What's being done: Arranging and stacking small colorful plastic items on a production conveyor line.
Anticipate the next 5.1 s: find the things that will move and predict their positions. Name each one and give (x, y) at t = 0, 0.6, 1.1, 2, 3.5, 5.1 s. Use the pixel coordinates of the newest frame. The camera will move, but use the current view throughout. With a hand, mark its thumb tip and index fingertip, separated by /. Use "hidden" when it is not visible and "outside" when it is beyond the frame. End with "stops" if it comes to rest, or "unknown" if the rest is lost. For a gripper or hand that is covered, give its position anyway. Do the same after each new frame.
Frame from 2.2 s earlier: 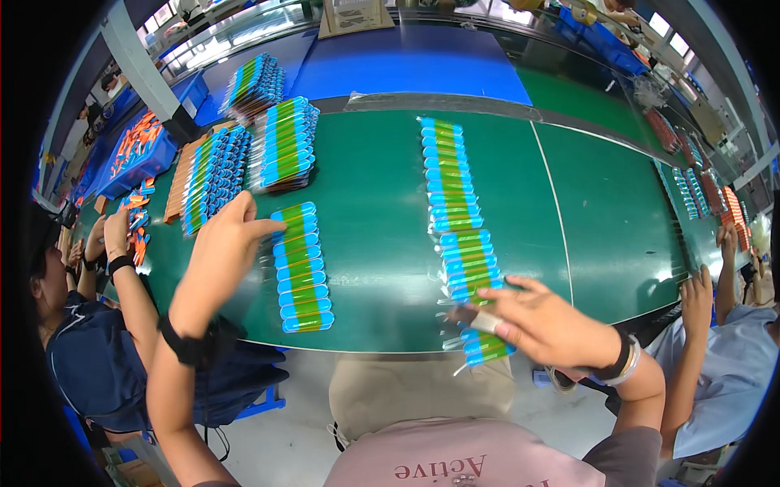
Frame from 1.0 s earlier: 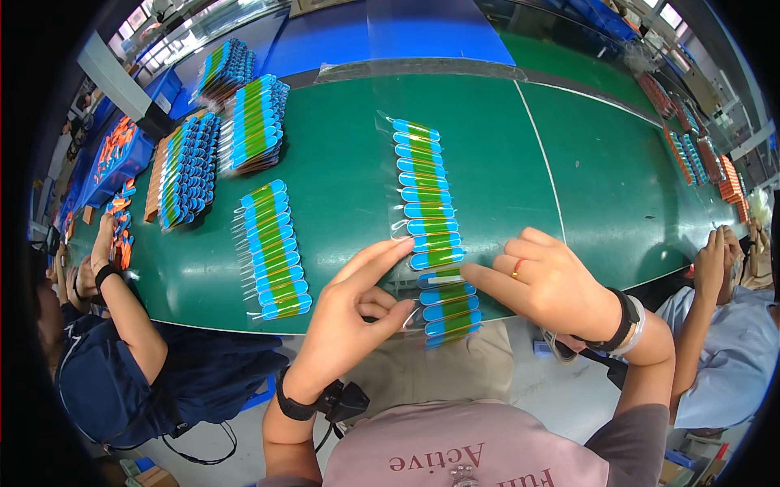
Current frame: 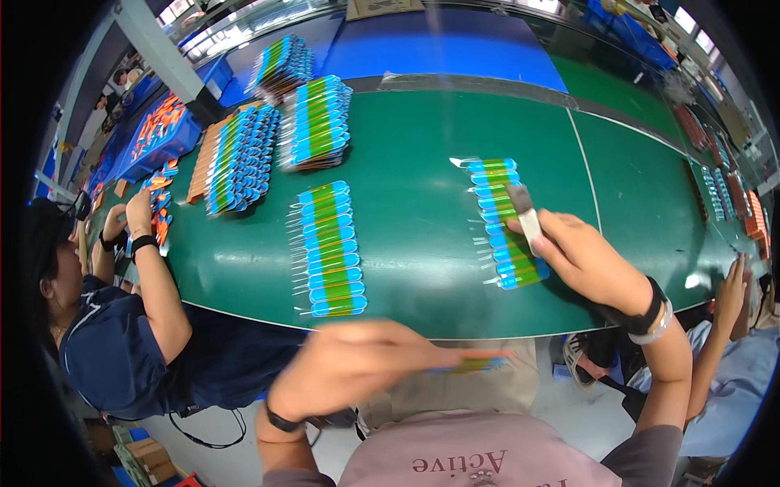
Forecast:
white-handled knife: (528, 222) (529, 237) (527, 245) (527, 252) (524, 258) (564, 182)
blue-green strip of plastic pieces: (469, 363) (328, 249) (331, 273) (294, 181) (303, 117) (306, 116)
left hand: (413, 359)/(439, 328) (285, 212)/(295, 199) (288, 222)/(303, 213) (270, 134)/(277, 119) (299, 70)/(308, 64) outside
right hand: (536, 243)/(530, 231) (537, 251)/(534, 240) (537, 259)/(534, 244) (538, 263)/(529, 245) (531, 262)/(543, 258) (579, 205)/(578, 210)

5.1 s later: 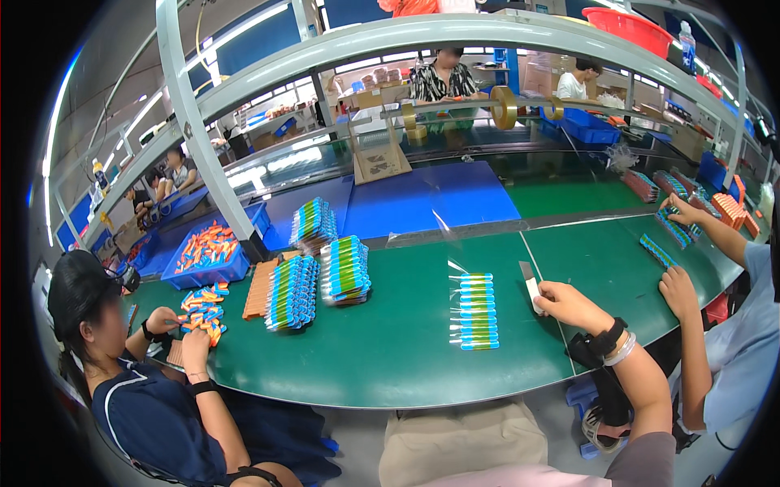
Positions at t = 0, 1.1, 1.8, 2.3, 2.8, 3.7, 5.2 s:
left hand: outside (394, 383)/(410, 357) (493, 407)/(518, 387) outside outside unknown
right hand: (537, 299)/(539, 303) (554, 335)/(562, 321) (588, 438)/(582, 431) unknown

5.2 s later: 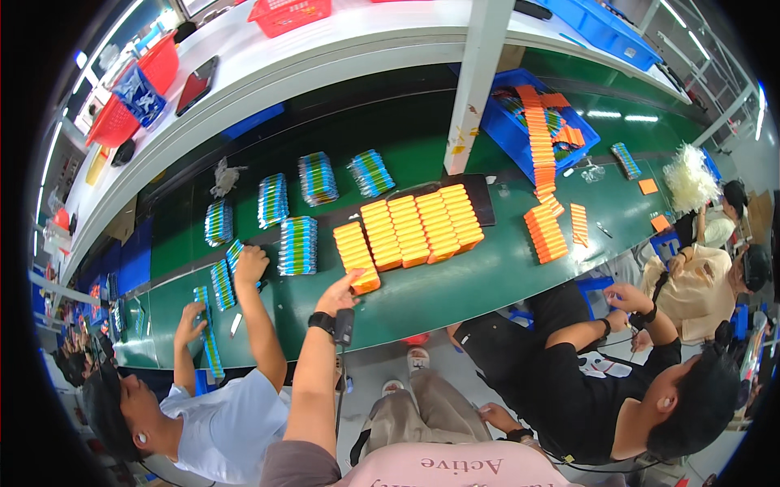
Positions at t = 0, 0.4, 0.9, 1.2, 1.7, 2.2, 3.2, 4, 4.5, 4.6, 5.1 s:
stack of orange-backed blue-green strips: (356, 257) (379, 365) outside outside outside outside (129, 381) (135, 331) (143, 327) stops
left hand: (362, 272)/(363, 275) (376, 382)/(381, 371) outside outside outside outside (128, 378)/(135, 375) (138, 329)/(140, 313) (146, 307)/(141, 307) (141, 309)/(139, 308) (139, 340)/(137, 331)
right hand: (479, 413)/(476, 411) (398, 352)/(377, 364) (332, 439)/(324, 463) outside outside outside (141, 378)/(148, 375) (146, 346)/(139, 337) (155, 345)/(148, 342) stops

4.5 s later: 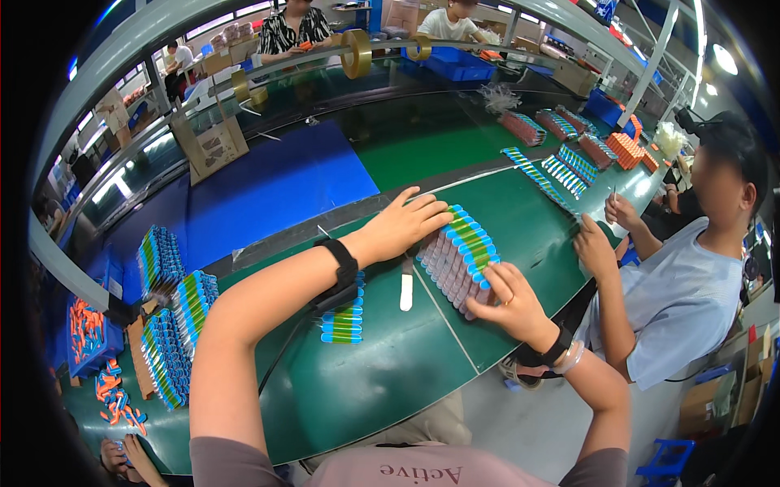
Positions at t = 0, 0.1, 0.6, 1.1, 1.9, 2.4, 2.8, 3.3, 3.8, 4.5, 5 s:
blue-green strip of plastic pieces: (345, 313) (345, 313) (328, 331) (310, 375) (312, 380) (329, 371) (331, 373) (335, 376) (338, 379) (350, 390) (351, 391)
stack of orange-backed blue-green strips: (461, 258) (461, 260) (443, 256) (440, 264) stops
blue-green strip of plastic pieces: hidden hidden hidden hidden hidden hidden (462, 260) (436, 255) (389, 181) (324, 322) (324, 329)
left hand: (417, 231)/(447, 211) (409, 234)/(438, 213) (338, 360)/(339, 328) (327, 412)/(323, 378) (329, 414)/(323, 380) (333, 410)/(335, 378) (329, 411)/(337, 378) (340, 405)/(321, 353) (342, 409)/(322, 357) (353, 419)/(332, 369) (354, 420)/(334, 367)
right hand: (487, 302)/(471, 300) (488, 305)/(469, 307) (476, 303)/(458, 306) (473, 332)/(465, 309) (449, 273)/(471, 217) (420, 331)/(400, 302) (438, 223)/(437, 219) (416, 198)/(407, 174) (415, 171)/(416, 164) (318, 340)/(320, 327) (322, 342)/(317, 330)

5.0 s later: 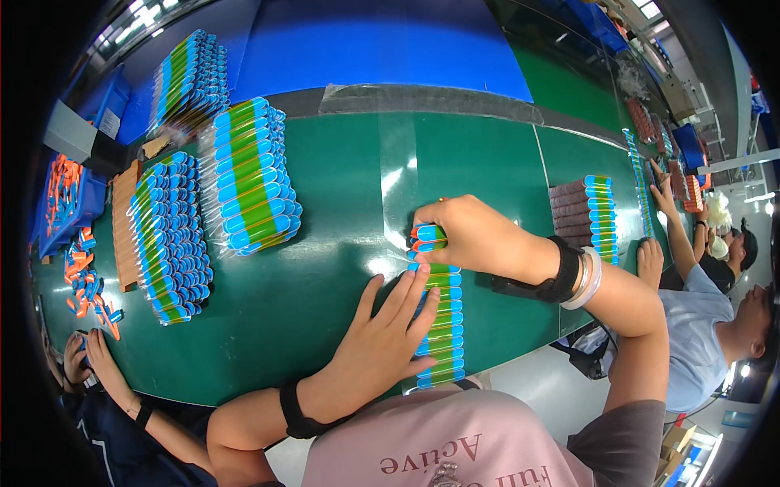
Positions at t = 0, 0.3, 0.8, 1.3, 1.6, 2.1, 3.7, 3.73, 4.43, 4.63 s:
white-handled knife: (521, 267) (521, 267) (521, 267) (521, 267) (521, 267) (521, 267) (521, 267) (521, 267) (522, 243) (517, 248)
blue-green strip of plastic pieces: (439, 326) (438, 327) (437, 327) (431, 334) (431, 338) (425, 339) (426, 336) (425, 337) (421, 352) (421, 352)
blue-green strip of plastic pieces: (430, 239) (438, 221) (432, 188) (425, 204) (426, 204) (421, 212) (422, 218) (422, 218) (423, 235) (423, 235)
blue-green strip of plastic pieces: hidden hidden hidden hidden (601, 237) (606, 122) (411, 90) (409, 93) (395, 97) (395, 97)
left hand: (429, 361)/(432, 295) (428, 361)/(432, 295) (429, 363)/(429, 300) (397, 322)/(431, 297) (395, 316)/(426, 290) (417, 302)/(440, 264) (423, 279)/(417, 195) (422, 278)/(416, 194) (379, 317)/(390, 268) (373, 324)/(380, 275)
right hand: (425, 257)/(422, 238) (433, 229)/(426, 200) (433, 120)/(421, 115) (510, 173)/(504, 158) (602, 176)/(602, 161) (616, 102)/(609, 86) (412, 39)/(399, 40) (409, 40)/(396, 39) (497, 256)/(518, 249) (519, 263)/(525, 254)

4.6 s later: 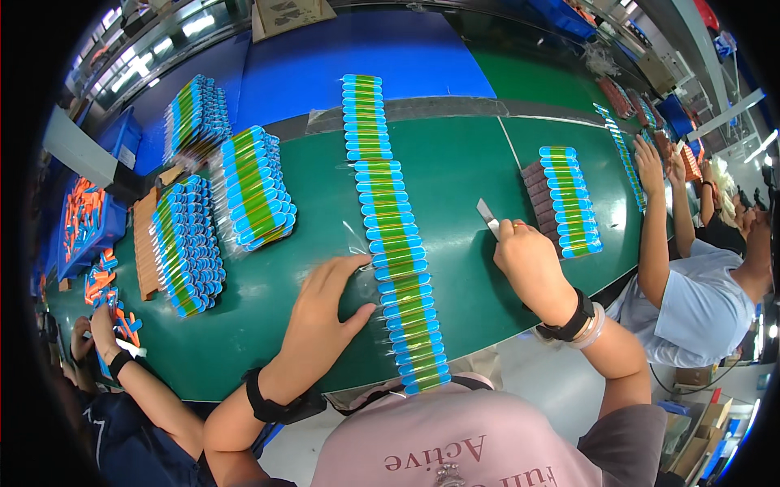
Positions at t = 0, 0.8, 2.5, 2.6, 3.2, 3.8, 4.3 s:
white-handled knife: (494, 224) (420, 278) hidden hidden hidden (457, 221) (457, 221)
blue-green strip of plastic pieces: (414, 334) (423, 336) (267, 191) (271, 189) (249, 189) stops
blue-green strip of plastic pieces: (390, 218) (390, 213) (404, 223) (406, 223) (379, 208) (407, 232) (410, 228)
left hand: (367, 308)/(366, 258) (380, 320)/(386, 263) (400, 306)/(408, 255) (400, 306)/(408, 256) (398, 310)/(401, 258) (179, 204)/(153, 172) (212, 212)/(187, 179)
right hand: (504, 244)/(508, 234) (448, 287)/(419, 279) (247, 139)/(248, 132) (249, 141)/(250, 132) (387, 248)/(396, 242) (424, 296)/(412, 264) (425, 295)/(412, 266)

